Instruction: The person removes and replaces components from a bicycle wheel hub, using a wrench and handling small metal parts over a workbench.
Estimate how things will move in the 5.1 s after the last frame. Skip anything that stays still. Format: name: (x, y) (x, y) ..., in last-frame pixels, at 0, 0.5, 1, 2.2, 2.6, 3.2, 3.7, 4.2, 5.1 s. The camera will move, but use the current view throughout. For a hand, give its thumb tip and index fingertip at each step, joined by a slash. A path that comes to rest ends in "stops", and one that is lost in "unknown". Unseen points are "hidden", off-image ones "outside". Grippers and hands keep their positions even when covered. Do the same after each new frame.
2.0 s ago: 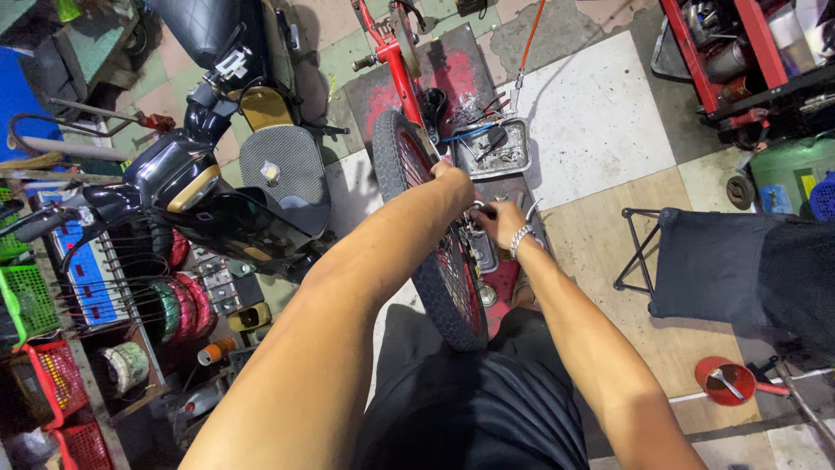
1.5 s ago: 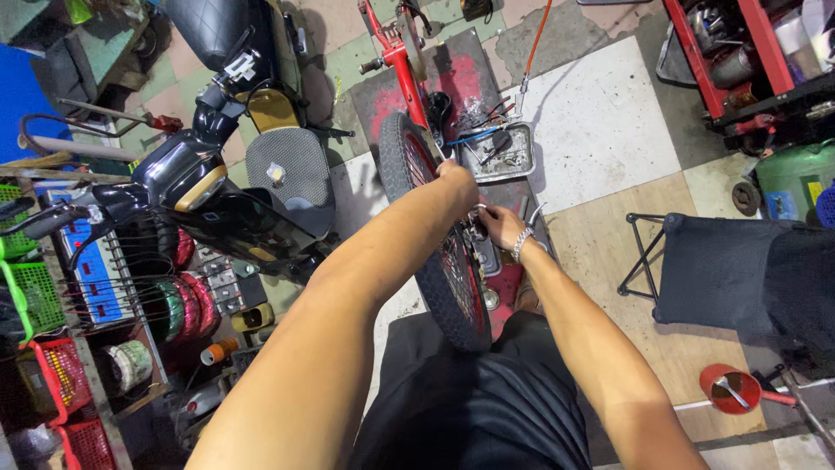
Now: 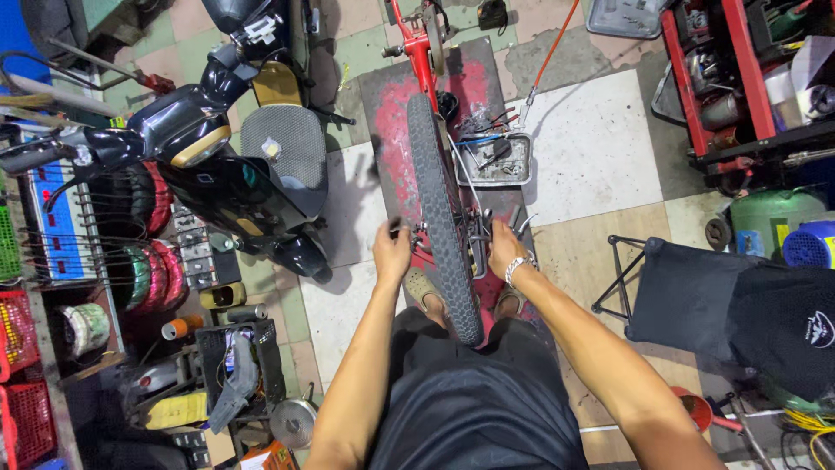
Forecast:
long metal wrench: (489, 222) (484, 221) (484, 181) (486, 174) (492, 218) (498, 203) (493, 216) (491, 213) (503, 252)
right hand: (494, 243)/(494, 227) (491, 241)/(491, 229) (499, 186)/(489, 184) (481, 182)/(490, 174) (495, 212)/(496, 221) (494, 197)/(494, 189) (496, 210)/(495, 221) (513, 216)/(497, 208) (511, 252)/(508, 243)

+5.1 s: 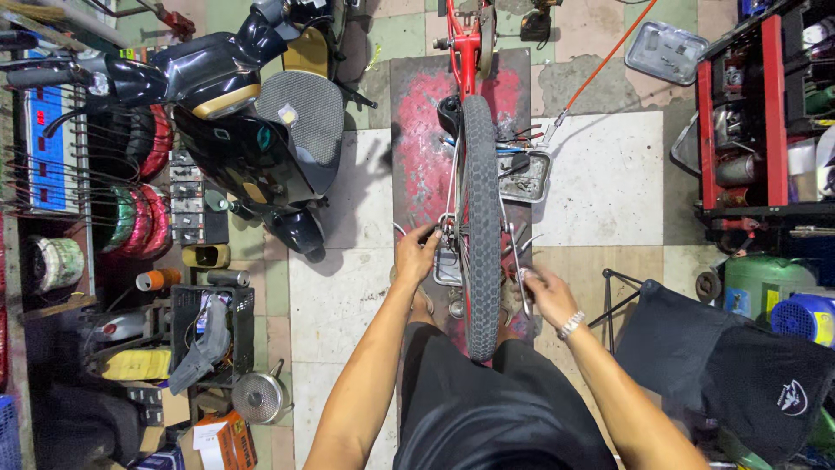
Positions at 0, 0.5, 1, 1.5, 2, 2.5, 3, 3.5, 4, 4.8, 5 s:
long metal wrench: (519, 268) (518, 184) (518, 268) (514, 190) (524, 255) (513, 238) (524, 198) (516, 260) (520, 187) (532, 221) (521, 186)
right hand: (528, 270)/(525, 260) (534, 182)/(531, 167) (547, 267)/(536, 279) (541, 183)/(529, 192) (558, 265)/(559, 282) (524, 227)/(514, 253) (567, 184)/(549, 192) (544, 264)/(534, 277) (552, 189)/(533, 185) (576, 206)/(552, 209) (550, 178)/(534, 175)

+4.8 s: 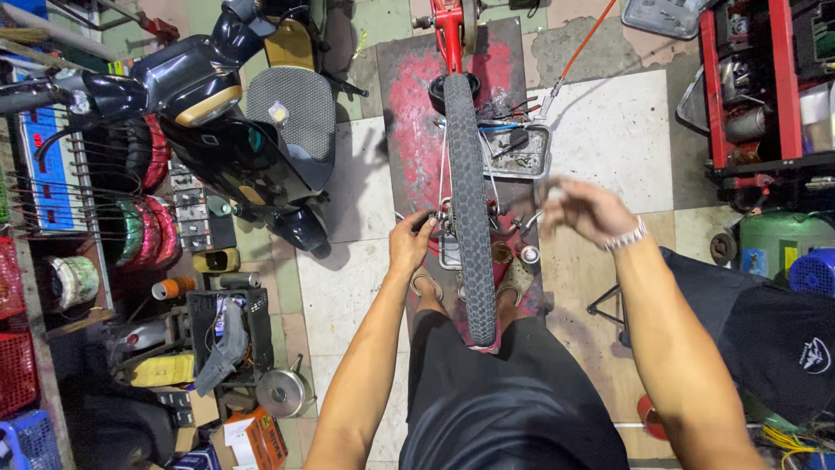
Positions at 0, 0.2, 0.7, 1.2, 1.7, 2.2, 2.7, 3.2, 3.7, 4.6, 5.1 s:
long metal wrench: (522, 202) (510, 167) (506, 224) (517, 210) (510, 167) (508, 221) (523, 202) (508, 217) (525, 206) (521, 252) (505, 172)
right hand: (566, 184)/(542, 188) (538, 156)/(522, 155) (516, 223)/(511, 215) (553, 202)/(534, 194) (528, 161)/(528, 140) (520, 211)/(512, 224) (559, 189)/(542, 186) (519, 204)/(515, 211) (567, 196)/(546, 202) (548, 233)/(533, 247) (528, 157)/(520, 159)

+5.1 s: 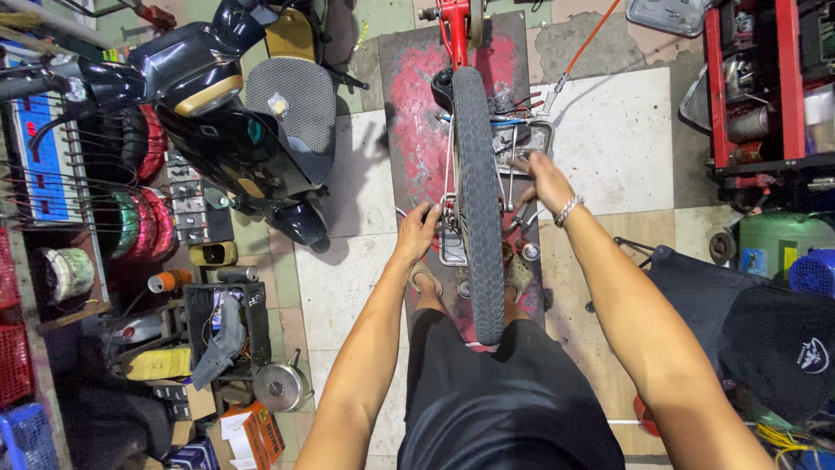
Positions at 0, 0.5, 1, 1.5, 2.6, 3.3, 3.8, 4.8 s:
long metal wrench: (511, 167) (524, 248) (513, 164) (524, 247) (527, 247) (514, 210) (526, 241) (523, 248)
right hand: (536, 152)/(527, 154) (547, 226)/(533, 244) (520, 157)/(526, 144) (551, 233)/(538, 247) (565, 226)/(543, 240) (517, 187)/(523, 185) (560, 248)/(549, 232) (539, 266)/(538, 263)

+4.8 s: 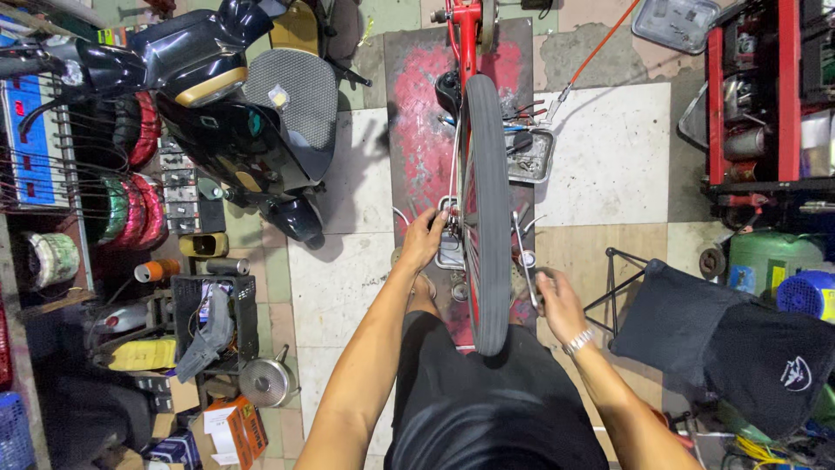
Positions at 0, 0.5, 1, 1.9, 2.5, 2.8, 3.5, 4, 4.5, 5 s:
long metal wrench: (524, 258) (532, 179) (518, 194) (540, 212) (516, 197) (514, 225) (537, 237) (524, 177) (516, 205) (512, 225)
right hand: (541, 277)/(539, 273) (548, 147)/(555, 141) (517, 185)/(530, 175) (548, 224)/(562, 191) (514, 169)/(532, 167) (515, 225)/(516, 221) (552, 257)/(556, 226) (531, 115)/(531, 118) (514, 169)/(516, 169) (510, 206)/(512, 201)

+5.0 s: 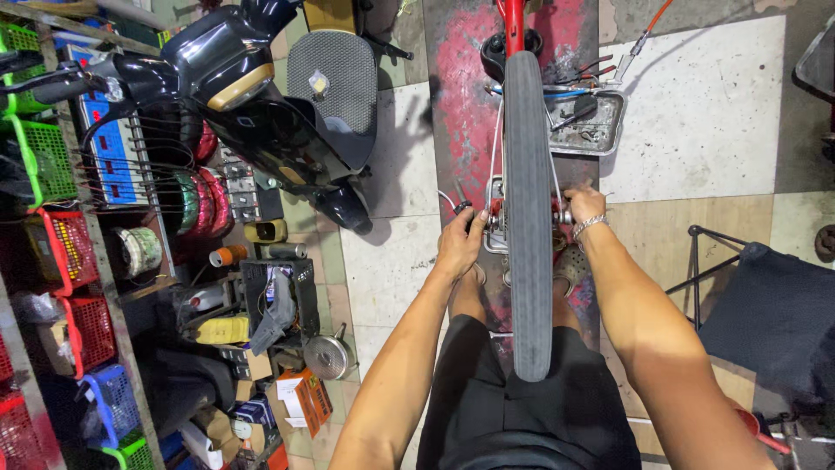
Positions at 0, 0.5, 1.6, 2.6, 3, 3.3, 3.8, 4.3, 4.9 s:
bicycle wheel with knobby tire: (527, 218) (530, 222) (538, 228) (493, 243) (475, 243) (484, 246) stops
hammer with green and orange handle: hidden hidden (587, 253) (646, 326) stops
left hand: (485, 214)/(473, 214) (486, 211)/(476, 210) (493, 212)/(493, 215) (466, 238)/(473, 241) (448, 238)/(459, 237) (451, 241)/(457, 248) (449, 238)/(461, 245) (457, 225)/(454, 224) (463, 223)/(473, 221)
right hand: (566, 190)/(568, 184) (572, 197)/(562, 205) (582, 268)/(566, 299) (547, 271)/(550, 269) (528, 277)/(531, 281) (539, 285)/(543, 283) (612, 247)/(598, 242) (563, 228)/(574, 188) (524, 225)/(533, 227)

